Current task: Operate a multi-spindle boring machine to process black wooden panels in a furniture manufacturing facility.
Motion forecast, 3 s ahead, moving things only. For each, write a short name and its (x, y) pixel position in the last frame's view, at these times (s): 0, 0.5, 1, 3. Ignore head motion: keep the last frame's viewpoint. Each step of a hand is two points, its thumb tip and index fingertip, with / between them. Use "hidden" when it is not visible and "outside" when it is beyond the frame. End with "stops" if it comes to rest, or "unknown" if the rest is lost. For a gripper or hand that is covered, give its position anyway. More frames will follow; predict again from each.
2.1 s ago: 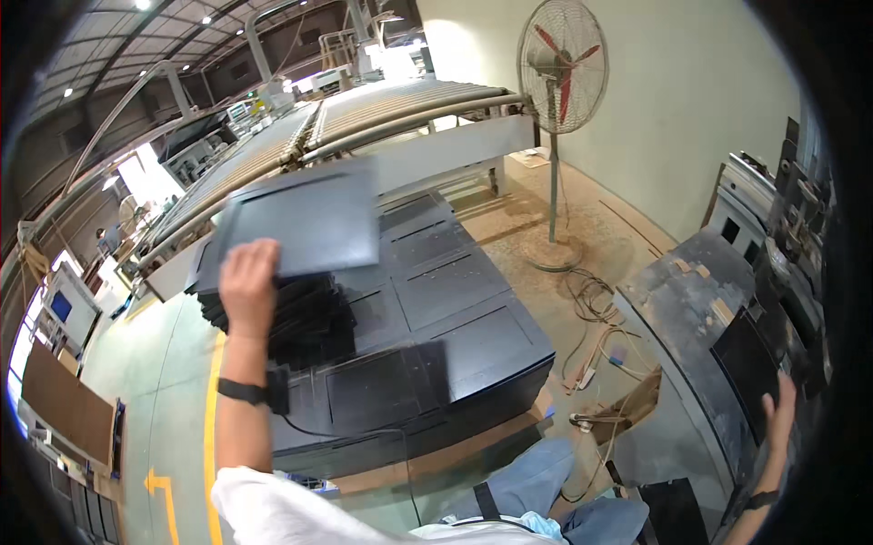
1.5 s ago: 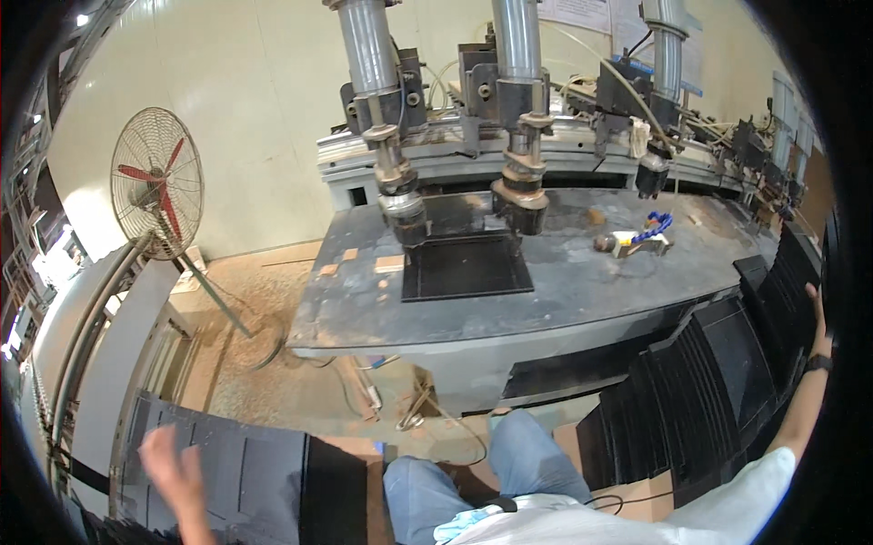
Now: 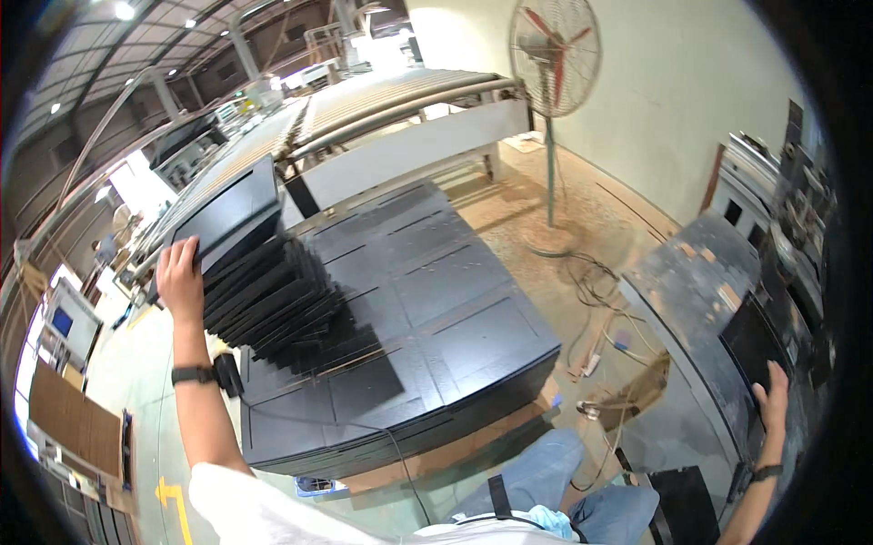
left hand: (193, 258)/(192, 239) (206, 250)/(186, 243) (715, 393)/(729, 367) (564, 300)/(575, 276)

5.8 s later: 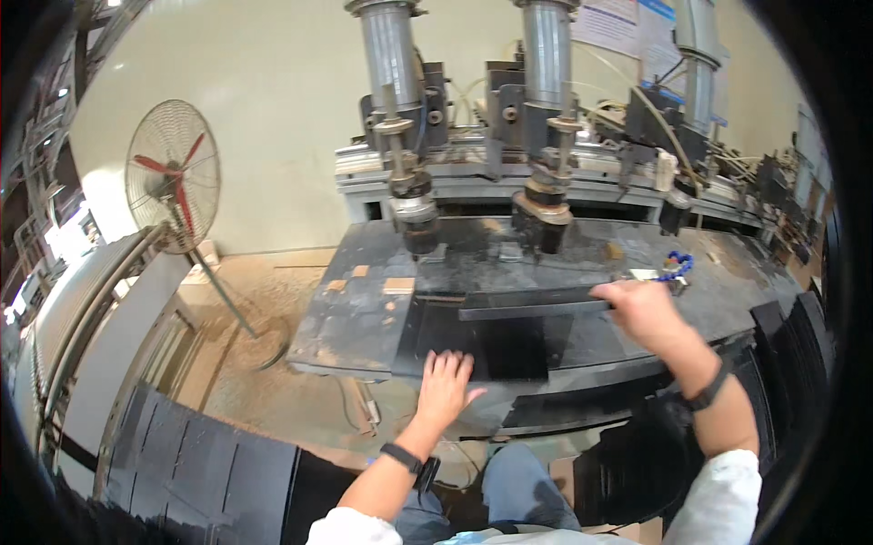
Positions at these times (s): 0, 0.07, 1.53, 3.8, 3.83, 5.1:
black wooden panel: (471, 343) (461, 370) hidden hidden hidden hidden
black wooden panel: (539, 302) (503, 305) (467, 295) hidden hidden hidden
black wooden panel: hidden hidden (475, 300) (475, 300) (475, 300) (68, 476)
black wooden panel: hidden hidden hidden (810, 338) (810, 338) (458, 295)
left hand: (474, 388)/(464, 360) (451, 411)/(452, 389) (77, 454)/(60, 439) (158, 447)/(138, 427) (206, 430)/(187, 408) unknown
right hand: (618, 307)/(601, 296) (579, 312)/(565, 301) (803, 348)/(817, 361) unknown

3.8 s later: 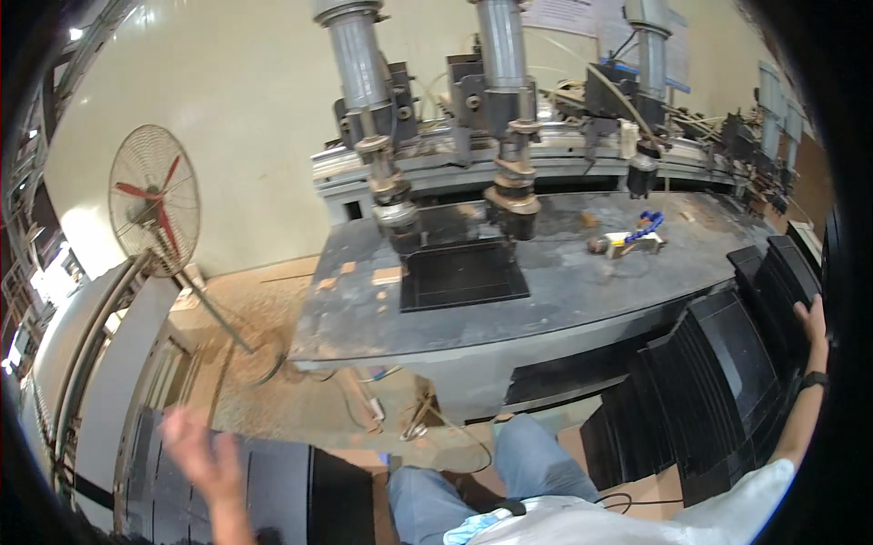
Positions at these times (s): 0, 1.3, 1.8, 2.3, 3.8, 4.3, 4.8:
black wooden panel: (462, 275) (87, 502) hidden hidden hidden hidden hidden
black wooden panel: (794, 279) (445, 278) (453, 281) (453, 281) hidden hidden hidden
black wooden panel: hidden hidden hidden (777, 276) (457, 270) stops
right hand: (801, 302)/(816, 299) (484, 306)/(477, 285) unknown

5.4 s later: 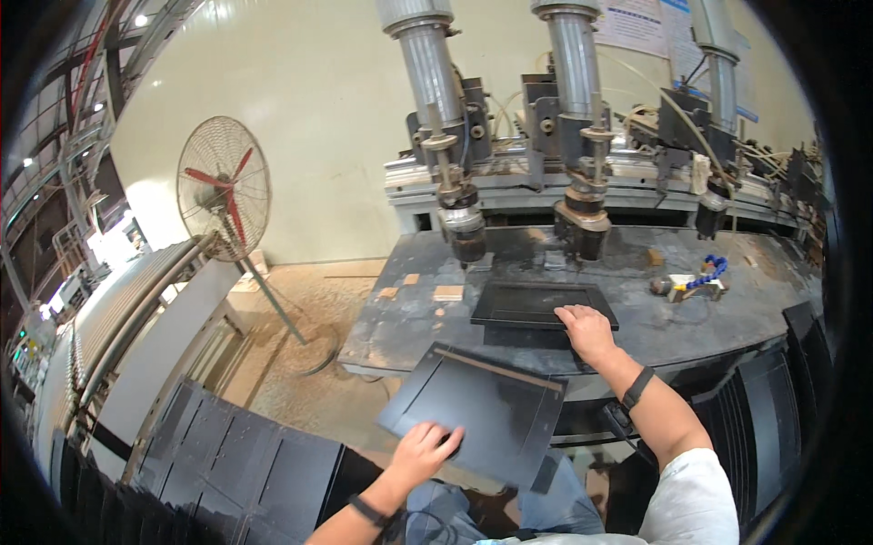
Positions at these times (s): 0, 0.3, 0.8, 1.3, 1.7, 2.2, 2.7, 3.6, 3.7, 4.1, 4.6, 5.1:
black wooden panel: (475, 414) (252, 474) hidden hidden hidden hidden hidden hidden hidden hidden hidden hidden
black wooden panel: (543, 305) (508, 302) (521, 302) (521, 302) (521, 302) (491, 409) (163, 449) hidden hidden hidden hidden hidden
black wooden panel: hidden hidden hidden hidden (820, 349) (573, 325) (509, 304) (511, 304) (511, 304) (511, 304) (440, 465) (71, 456)
black wooden panel: (771, 416) (771, 416) (771, 416) (771, 416) (771, 416) (771, 416) (771, 416) (771, 416) (771, 416) (665, 384) (534, 309) (518, 305)
left hand: (446, 445)/(459, 431) (231, 516)/(226, 504) unknown
right hand: (561, 333)/(559, 315) (535, 339)/(533, 317) (572, 258)/(560, 233) unknown

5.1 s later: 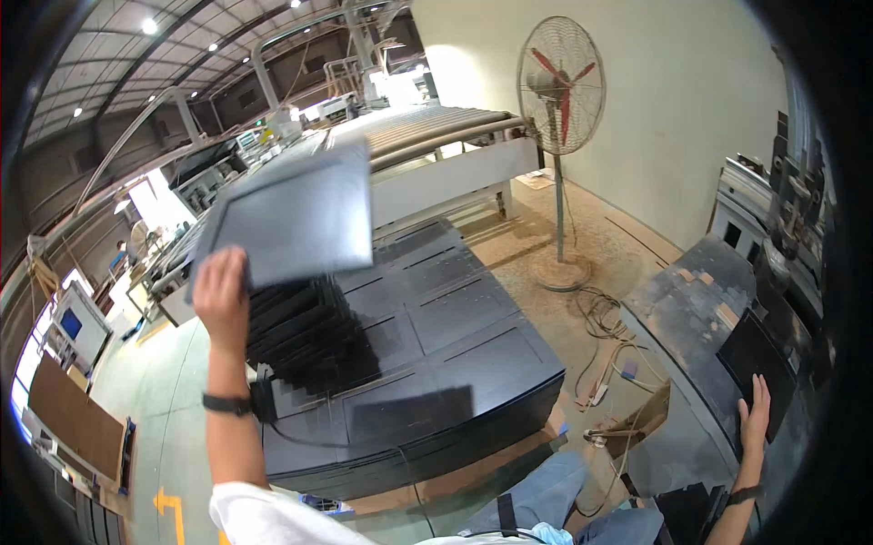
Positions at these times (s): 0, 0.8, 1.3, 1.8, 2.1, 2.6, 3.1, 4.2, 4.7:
black wooden panel: (757, 368) (770, 368) (751, 372) (611, 422) (312, 241) (236, 207) hidden hidden hidden
black wooden panel: hidden hidden hidden (757, 366) (753, 359) (758, 370) (758, 370) (343, 234) (232, 206)
left hand: (234, 270)/(238, 250) (557, 325)/(561, 297) (725, 420)/(732, 379) (517, 428)/(530, 422) (238, 293)/(245, 267) (219, 230)/(204, 219) (691, 403)/(711, 380) (260, 280)/(269, 256) (207, 235)/(201, 215)

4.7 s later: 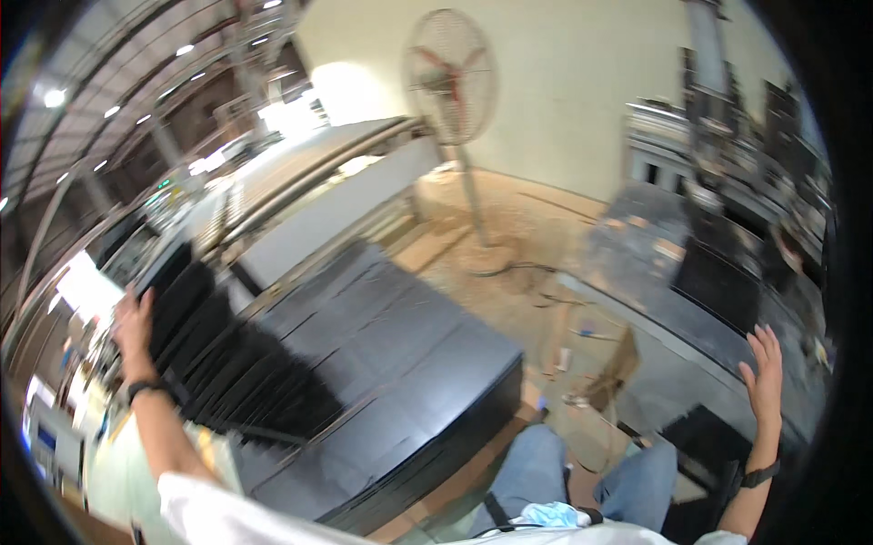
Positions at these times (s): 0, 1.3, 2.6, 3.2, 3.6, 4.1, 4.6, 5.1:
black wooden panel: (716, 286) (600, 403) hidden hidden hidden hidden hidden hidden
black wooden panel: hidden (741, 289) (739, 282) (704, 358) (513, 409) (307, 452) hidden hidden
black wooden panel: hidden hidden hidden (751, 324) (717, 283) (718, 287) (718, 287) (703, 304)
left hand: (149, 307)/(138, 288) (513, 404)/(525, 400) (548, 320)/(559, 297) (641, 391)/(659, 374) (457, 446)/(467, 432) (303, 481)/(294, 463) (576, 391)/(580, 367) (700, 353)/(697, 317)
right hand: (748, 372)/(754, 339) (731, 343)/(736, 321) unknown

